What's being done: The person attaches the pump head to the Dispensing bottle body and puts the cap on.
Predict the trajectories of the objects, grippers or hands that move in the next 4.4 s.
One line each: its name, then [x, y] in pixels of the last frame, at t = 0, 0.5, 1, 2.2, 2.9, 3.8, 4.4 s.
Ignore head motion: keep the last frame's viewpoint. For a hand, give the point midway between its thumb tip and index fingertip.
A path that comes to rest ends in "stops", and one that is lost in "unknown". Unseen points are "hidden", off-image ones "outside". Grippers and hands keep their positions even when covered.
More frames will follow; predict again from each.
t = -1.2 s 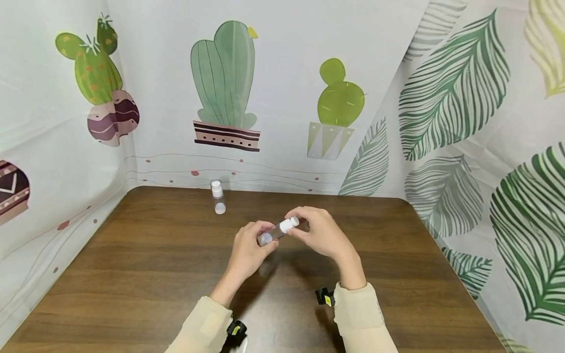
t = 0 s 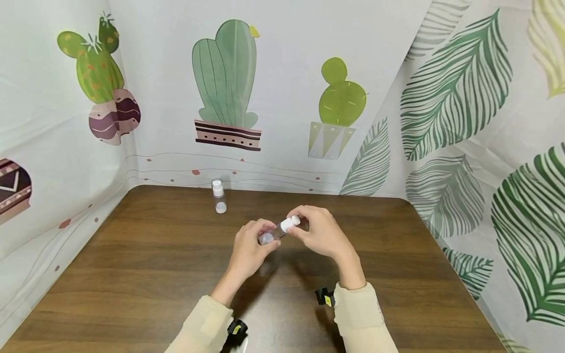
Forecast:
right hand: [289, 227] [288, 226] [291, 225] [313, 216] [312, 222] [315, 227] [316, 220]

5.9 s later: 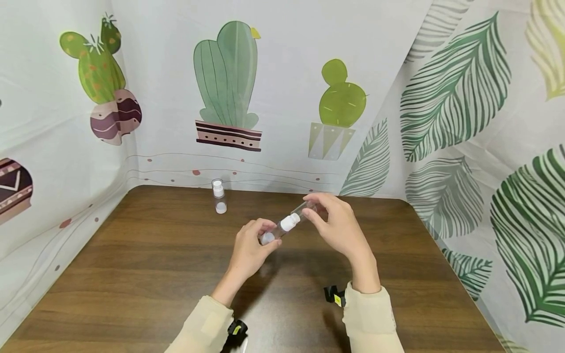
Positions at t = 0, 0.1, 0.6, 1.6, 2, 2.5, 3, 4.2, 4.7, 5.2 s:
clear plastic cap: [303, 211] [303, 211] [298, 214] [292, 218] [291, 218] [292, 220] [293, 220] [293, 220] [293, 222] [285, 213]
right hand: [306, 207] [305, 207] [300, 210] [294, 215] [293, 215] [294, 217] [294, 218] [296, 219] [294, 220] [302, 213]

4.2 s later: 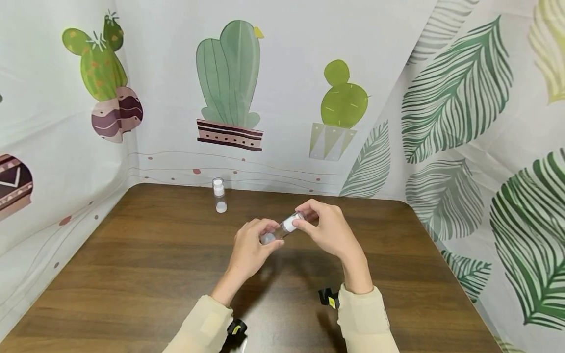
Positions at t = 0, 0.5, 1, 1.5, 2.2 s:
clear dispensing bottle body: [275, 234] [276, 236] [271, 230] [267, 213] hidden
white pump head: [291, 223] [292, 224] [284, 215] [275, 197] hidden
clear plastic cap: [294, 221] [294, 222] [286, 213] [276, 195] hidden
left hand: [283, 236] [284, 238] [278, 231] [273, 214] unknown
right hand: [297, 219] [295, 220] [303, 213] [327, 218] unknown

